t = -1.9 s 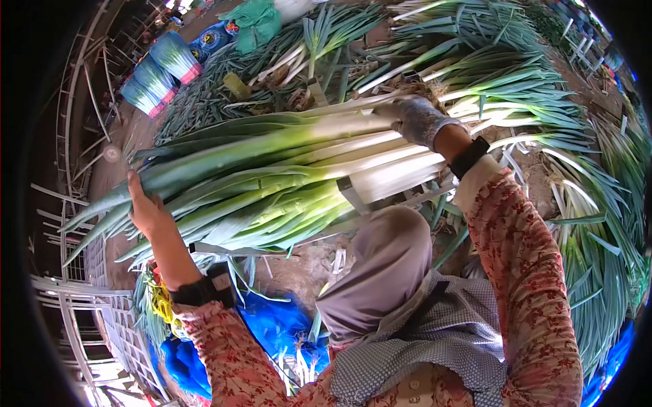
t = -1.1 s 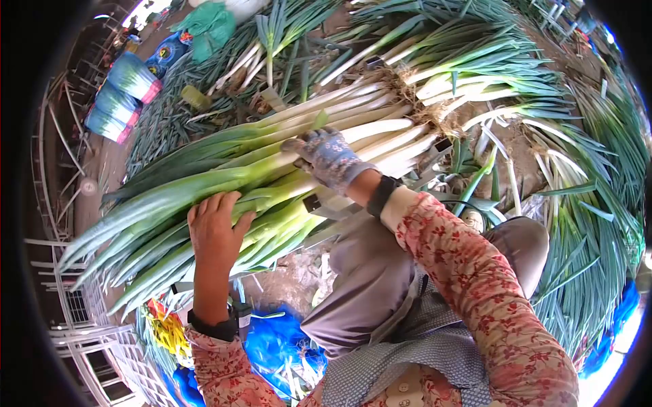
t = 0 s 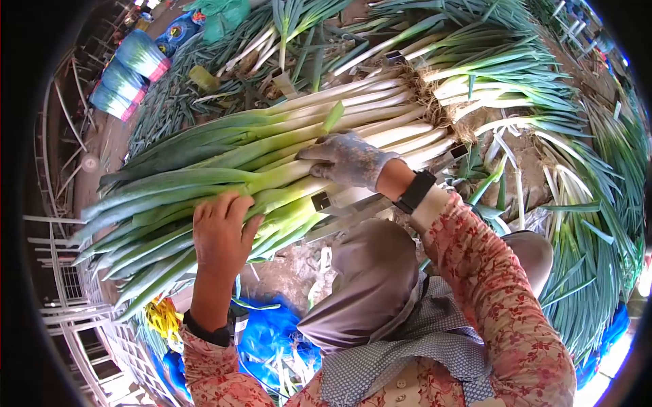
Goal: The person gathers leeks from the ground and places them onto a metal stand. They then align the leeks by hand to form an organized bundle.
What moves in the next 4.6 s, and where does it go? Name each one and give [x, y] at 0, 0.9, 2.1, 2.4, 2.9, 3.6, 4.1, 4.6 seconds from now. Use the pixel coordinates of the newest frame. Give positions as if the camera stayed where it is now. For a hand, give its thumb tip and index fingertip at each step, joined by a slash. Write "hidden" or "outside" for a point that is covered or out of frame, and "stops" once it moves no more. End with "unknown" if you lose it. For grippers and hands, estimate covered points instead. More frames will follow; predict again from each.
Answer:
thick leek with long green leaves: [270, 178] [285, 180] [286, 180] [287, 167] [276, 172] [277, 179] [278, 182] [292, 181]
left hand: [259, 219]/[247, 201] [260, 189]/[245, 175] [259, 213]/[262, 175] [251, 202]/[252, 160] [244, 198]/[253, 170] [248, 191]/[261, 174] [261, 191]/[264, 174] [274, 222]/[257, 189]
right hand: [317, 172]/[305, 156] [392, 132]/[394, 127] [392, 145]/[391, 126] [388, 135]/[390, 130] [388, 122]/[395, 122] [382, 120]/[382, 113] [350, 155]/[346, 143] [354, 158]/[350, 148]

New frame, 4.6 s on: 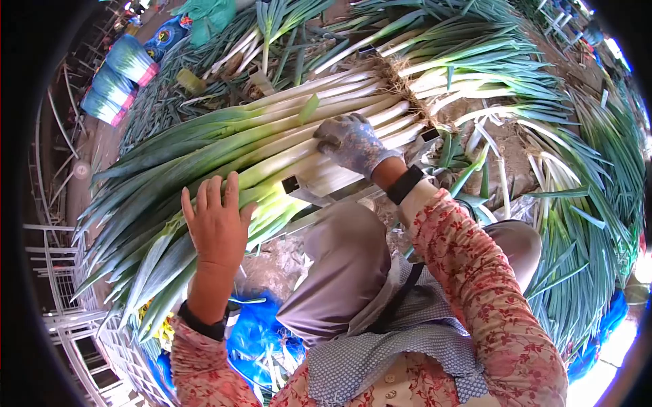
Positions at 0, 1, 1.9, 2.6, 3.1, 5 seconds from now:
left hand: [249, 207]/[231, 175] [229, 176]/[225, 171] [230, 179]/[228, 172] [228, 179]/[227, 174] [225, 175]/[222, 168] [206, 180]/[193, 177]
right hand: [324, 145]/[320, 136] [329, 135]/[332, 125] [329, 103]/[323, 98] [375, 118]/[377, 114] [499, 95]/[497, 90] [580, 204]/[583, 205]

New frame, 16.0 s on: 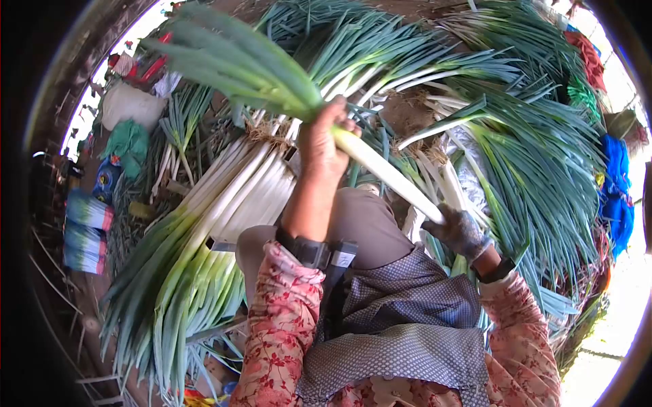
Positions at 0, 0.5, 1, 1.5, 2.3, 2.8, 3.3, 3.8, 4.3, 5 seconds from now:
thick leek with fanned leaves: [328, 124] [371, 121] [405, 149] [481, 175] [174, 58] [191, 239] [193, 247] stops
left hand: [336, 97]/[332, 102] [343, 94]/[352, 95] [353, 101]/[378, 108] [362, 103]/[367, 130] [170, 264]/[169, 265] [166, 258]/[163, 257] [168, 259]/[162, 251] [166, 257]/[164, 251] stops
right hand: [424, 226]/[434, 213] [408, 200]/[410, 183] [435, 233]/[426, 223] [490, 255]/[480, 246] [227, 82]/[224, 57] [199, 217]/[187, 213] [200, 213]/[196, 212] [230, 152]/[222, 141] [247, 141]/[242, 133] [267, 129]/[272, 128]

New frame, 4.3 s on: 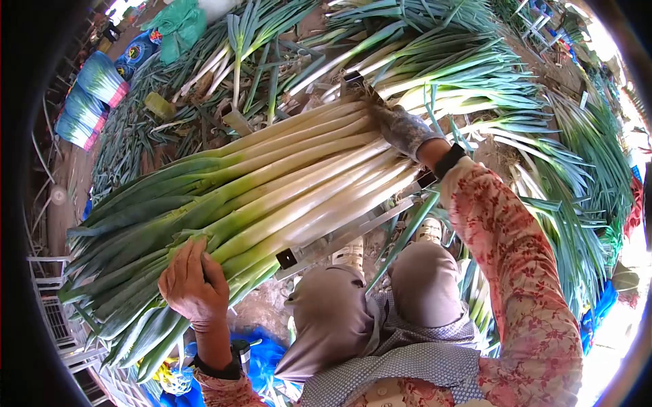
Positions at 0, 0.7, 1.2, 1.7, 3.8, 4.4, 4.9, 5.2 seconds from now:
curved leek with bushy roots: hidden hidden hidden hidden hidden [541, 203] [571, 153] outside
left hand: [201, 255]/[199, 240] [197, 242]/[198, 229] stops
right hand: [377, 123]/[371, 105] [399, 118]/[401, 118] [424, 179]/[422, 171] [359, 166]/[361, 151] unknown

